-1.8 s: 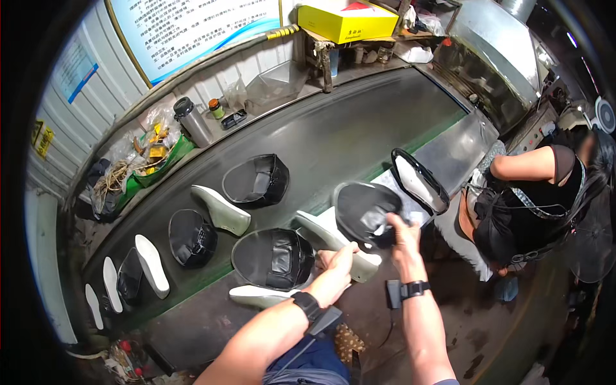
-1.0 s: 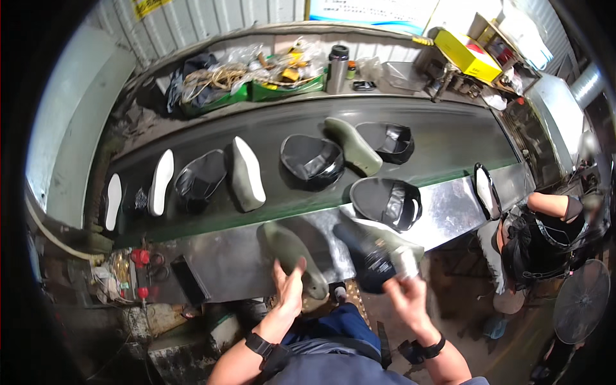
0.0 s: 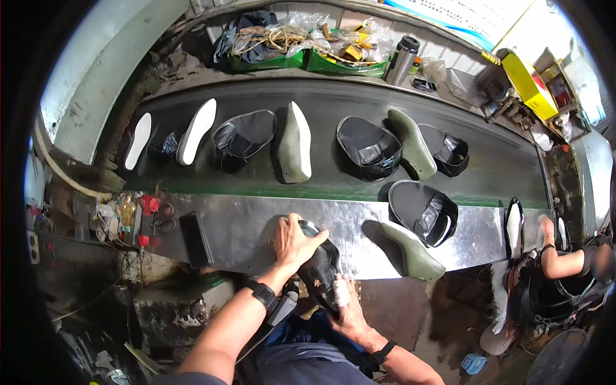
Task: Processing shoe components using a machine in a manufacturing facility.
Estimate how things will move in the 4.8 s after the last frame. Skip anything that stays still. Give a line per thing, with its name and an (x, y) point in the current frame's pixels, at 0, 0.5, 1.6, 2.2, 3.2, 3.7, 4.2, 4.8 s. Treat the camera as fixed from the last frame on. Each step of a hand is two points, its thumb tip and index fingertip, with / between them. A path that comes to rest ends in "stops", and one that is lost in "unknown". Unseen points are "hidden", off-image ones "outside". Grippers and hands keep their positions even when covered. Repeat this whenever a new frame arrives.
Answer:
black shoe upper with gold ornament: (317, 265) (291, 272) (134, 383) (134, 376) (134, 378) (131, 382) stops
green shoe last with white insole: (323, 284) (307, 309) outside outside outside outside stops
left hand: (321, 229)/(298, 222) (258, 230)/(246, 240) outside outside outside outside/(137, 378) outside outside
right hand: (329, 314)/(337, 281) (313, 275)/(321, 260) (132, 382)/(133, 382) (130, 372)/(134, 372) (136, 372)/(139, 374) (137, 374)/(142, 376) (169, 309)/(171, 305) (162, 305)/(170, 299)

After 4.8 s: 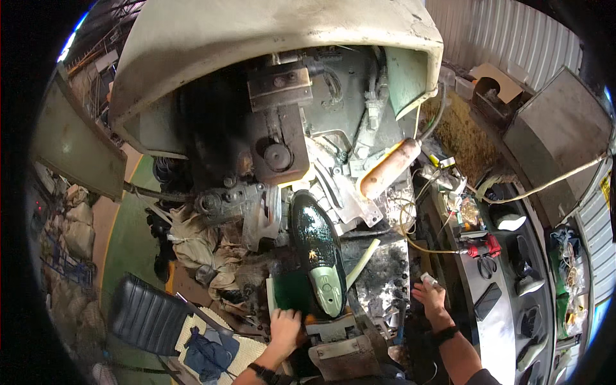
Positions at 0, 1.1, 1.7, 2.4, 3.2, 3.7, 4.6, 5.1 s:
black shoe upper with gold ornament: hidden outside outside outside outside outside (484, 354) (482, 357)
green shoe last with white insole: hidden outside outside outside outside (493, 347) (472, 371) (471, 374)
black shoe on a last with white insole: hidden (279, 352) outside hidden hidden hidden hidden hidden
left hand: (297, 322)/(297, 311) (218, 350)/(240, 340) (451, 374)/(450, 384) (457, 382)/(452, 377) outside (497, 355)/(498, 349) (508, 330)/(503, 327) (498, 344)/(496, 330)
right hand: (426, 279)/(423, 281) outside/(361, 362) outside unknown

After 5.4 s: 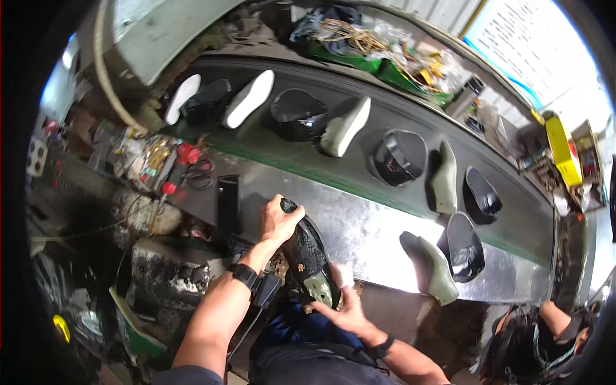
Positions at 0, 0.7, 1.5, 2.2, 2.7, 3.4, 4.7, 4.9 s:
black shoe upper with gold ornament: (305, 252) (125, 373) (93, 339) stops
green shoe last with white insole: (318, 286) outside (112, 354) (118, 358) (113, 360) stops
left hand: (303, 209)/(288, 209) (92, 339)/(101, 333) (107, 342)/(108, 331) (119, 343)/(120, 340) (161, 374)/(159, 375) (200, 371)/(198, 361) unknown
right hand: (320, 301)/(339, 268) (139, 344)/(139, 343) (107, 320)/(106, 320) (110, 317)/(112, 318) (118, 288)/(127, 284) (114, 336)/(116, 333) (257, 377)/(222, 373) (340, 376)/(304, 370)

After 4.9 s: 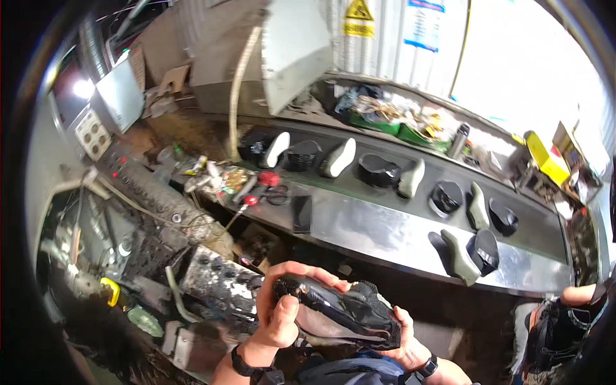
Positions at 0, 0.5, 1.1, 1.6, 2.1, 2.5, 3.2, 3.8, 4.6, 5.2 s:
black shoe upper with gold ornament: (339, 308) (470, 249) (479, 239) (452, 234) (444, 232) (452, 235) (459, 234) (457, 237) (533, 255) (533, 255)
green shoe last with white insole: (329, 324) (471, 254) (486, 237) (461, 232) (454, 231) (461, 235) (467, 234) (466, 237) (534, 246) (534, 246)
black shoe upper with gold ornament: (484, 250) (484, 250) (484, 250) (484, 250) (484, 250) (484, 250) (484, 250) (484, 250) (484, 250) (498, 254)
green shoe last with white insole: (461, 257) (461, 257) (461, 257) (461, 257) (461, 257) (461, 257) (461, 257) (461, 257) (460, 258) (451, 243)
left hand: (289, 304)/(305, 266) (476, 234)/(457, 214) (463, 210)/(462, 213) (430, 199)/(434, 202) (424, 197)/(427, 198) (430, 193)/(436, 197) (449, 211)/(445, 205) (453, 215)/(448, 206) (457, 266)/(440, 268) (431, 247)/(433, 253)
right hand: (398, 306)/(367, 308) (468, 275)/(439, 274) (471, 253)/(441, 247) (473, 269)/(445, 255) (468, 272)/(442, 259) (470, 280)/(448, 269) (473, 275)/(451, 260) (471, 278)/(450, 264) (525, 282)/(518, 285) (498, 266)/(492, 272)

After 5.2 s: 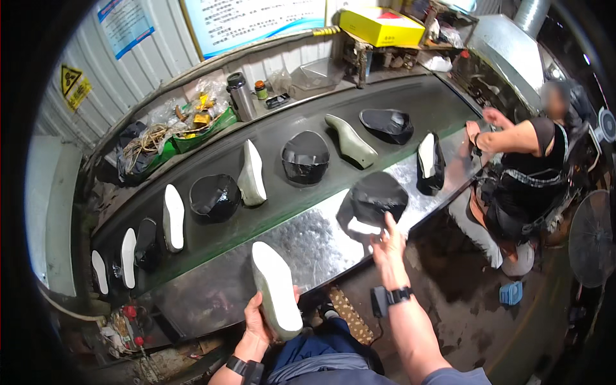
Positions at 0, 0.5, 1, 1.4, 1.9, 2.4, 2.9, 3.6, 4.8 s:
black shoe upper with gold ornament: (377, 200) (360, 274) (295, 267) (286, 276) (217, 371) hidden hidden hidden hidden
green shoe last with white insole: (275, 289) (292, 270) (312, 290) (305, 293) outside hidden hidden hidden hidden
left hand: (266, 291)/(283, 280) (289, 256)/(288, 254) (267, 233)/(265, 238) (274, 248)/(258, 249) (176, 354)/(174, 358) unknown
right hand: (389, 214)/(387, 218) (373, 290)/(370, 278) (312, 313)/(321, 274) (315, 310)/(309, 278) (222, 354)/(229, 343) outside unknown

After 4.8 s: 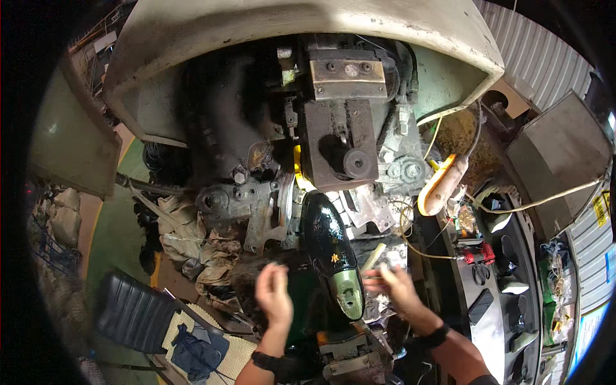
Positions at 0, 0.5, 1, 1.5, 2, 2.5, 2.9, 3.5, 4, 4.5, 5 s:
left hand: (275, 274)/(272, 266) (260, 315)/(253, 308) (312, 344)/(315, 335) (234, 371)/(214, 348) (345, 352)/(362, 327) (501, 361)/(496, 362) outside outside outside outside outside
right hand: (386, 266)/(379, 264) (435, 282)/(431, 282) (446, 281)/(434, 278) (412, 352)/(401, 347) outside outside unknown

